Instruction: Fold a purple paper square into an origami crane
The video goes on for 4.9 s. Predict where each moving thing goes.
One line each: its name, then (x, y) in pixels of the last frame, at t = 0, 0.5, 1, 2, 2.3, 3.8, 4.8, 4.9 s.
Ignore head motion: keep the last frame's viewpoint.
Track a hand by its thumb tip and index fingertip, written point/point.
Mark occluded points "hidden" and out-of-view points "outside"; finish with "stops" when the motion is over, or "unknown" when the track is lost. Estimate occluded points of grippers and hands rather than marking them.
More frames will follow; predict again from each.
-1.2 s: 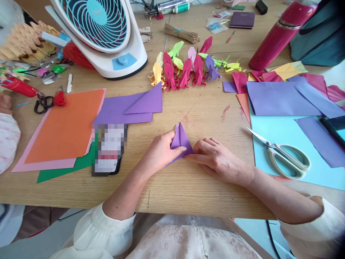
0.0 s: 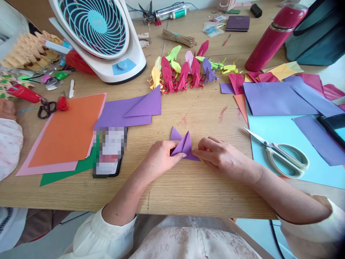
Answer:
folded purple origami paper: (183, 146) (185, 158) (188, 155) (189, 150) (187, 148) (187, 149) stops
left hand: (185, 154)/(182, 158) (197, 184)/(193, 160) (187, 161)/(193, 150) (200, 182)/(194, 146) (203, 179)/(193, 144) (190, 167)/(188, 141) (186, 166)/(177, 134) (183, 160)/(177, 133)
right hand: (203, 155)/(196, 158) (207, 146)/(204, 150) (213, 140)/(204, 140) (203, 153)/(196, 142) (192, 167)/(191, 142) (189, 168)/(188, 140) (200, 148)/(199, 134) (201, 147)/(200, 136)

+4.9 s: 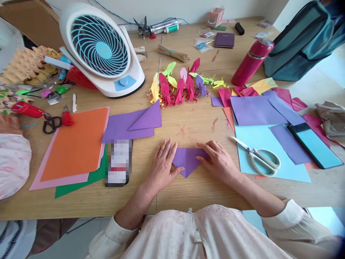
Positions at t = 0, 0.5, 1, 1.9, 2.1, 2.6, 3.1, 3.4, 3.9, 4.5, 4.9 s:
folded purple origami paper: (187, 159) (189, 157) (190, 157) (188, 159) (187, 158) (189, 158) (188, 159) (189, 160) (194, 163) stops
left hand: (183, 166)/(177, 143) (187, 169)/(191, 154) (195, 175)/(193, 153) (196, 179)/(192, 155) (195, 178)/(192, 155) (196, 179)/(192, 155) (191, 178)/(184, 153) (179, 170)/(176, 152) (182, 159)/(188, 155) stops
right hand: (198, 155)/(197, 145) (206, 149)/(202, 144) (211, 142)/(207, 140) (202, 151)/(201, 141) (204, 149)/(202, 142) (208, 144)/(208, 141) (203, 150)/(203, 152) (206, 146)/(204, 146) (208, 151)/(209, 140) (204, 150)/(207, 140) (205, 153)/(201, 149)

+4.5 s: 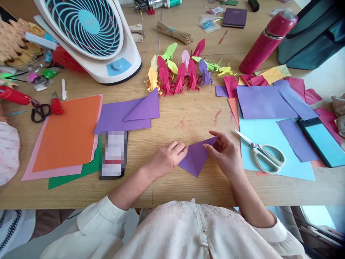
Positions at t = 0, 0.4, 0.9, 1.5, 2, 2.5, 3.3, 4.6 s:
left hand: (181, 153)/(187, 148) (181, 153)/(187, 148) (181, 153)/(187, 148) (181, 152)/(187, 148) (183, 154)/(189, 149) (183, 154)/(188, 149) (186, 157)/(190, 148) (187, 159)/(190, 148)
right hand: (205, 144)/(207, 134) (205, 148)/(201, 144) (202, 161)/(194, 158) (203, 160)/(192, 156) (203, 163)/(193, 158) stops

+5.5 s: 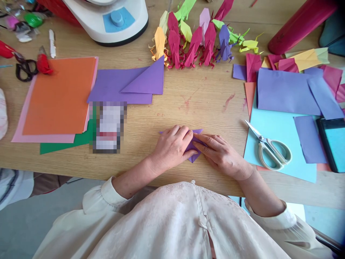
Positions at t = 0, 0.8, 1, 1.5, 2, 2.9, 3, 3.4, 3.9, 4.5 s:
right hand: (202, 153)/(190, 143) (204, 154)/(190, 144) (202, 156)/(191, 145) (199, 154)/(190, 142) (213, 149)/(203, 141) (204, 148)/(197, 141) (204, 148)/(199, 142) (217, 150)/(204, 144) (209, 148)/(198, 140) (216, 156)/(204, 148)

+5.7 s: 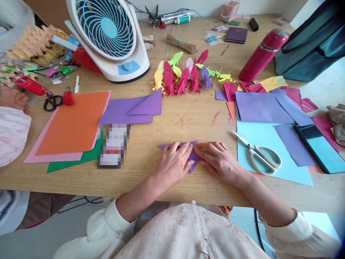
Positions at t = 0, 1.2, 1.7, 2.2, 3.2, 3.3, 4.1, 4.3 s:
folded purple origami paper: (191, 155) (190, 156) (190, 153) (187, 160) (189, 151) (189, 146) (190, 153) (190, 154)
left hand: (192, 160)/(193, 145) (194, 170)/(190, 143) (194, 163)/(190, 142) (182, 160)/(172, 154) (187, 132)/(182, 127) (187, 132)/(182, 125) (195, 146)/(198, 137) (195, 150)/(194, 139)
right hand: (202, 162)/(192, 150) (213, 164)/(204, 158) (197, 151)/(199, 148) (199, 152)/(200, 150) (198, 149)/(200, 149) (200, 147)/(201, 145) (204, 158)/(195, 155) (205, 159)/(196, 155)

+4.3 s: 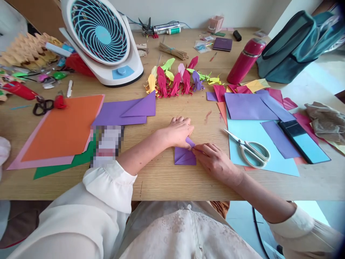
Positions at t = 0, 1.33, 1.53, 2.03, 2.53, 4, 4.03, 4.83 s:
left hand: (189, 148)/(188, 138) (184, 143)/(183, 141) (183, 139)/(183, 141) (188, 140)/(187, 141) (182, 138)/(181, 139) (190, 144)/(190, 145) (190, 144)/(191, 145) (190, 148)/(192, 147)

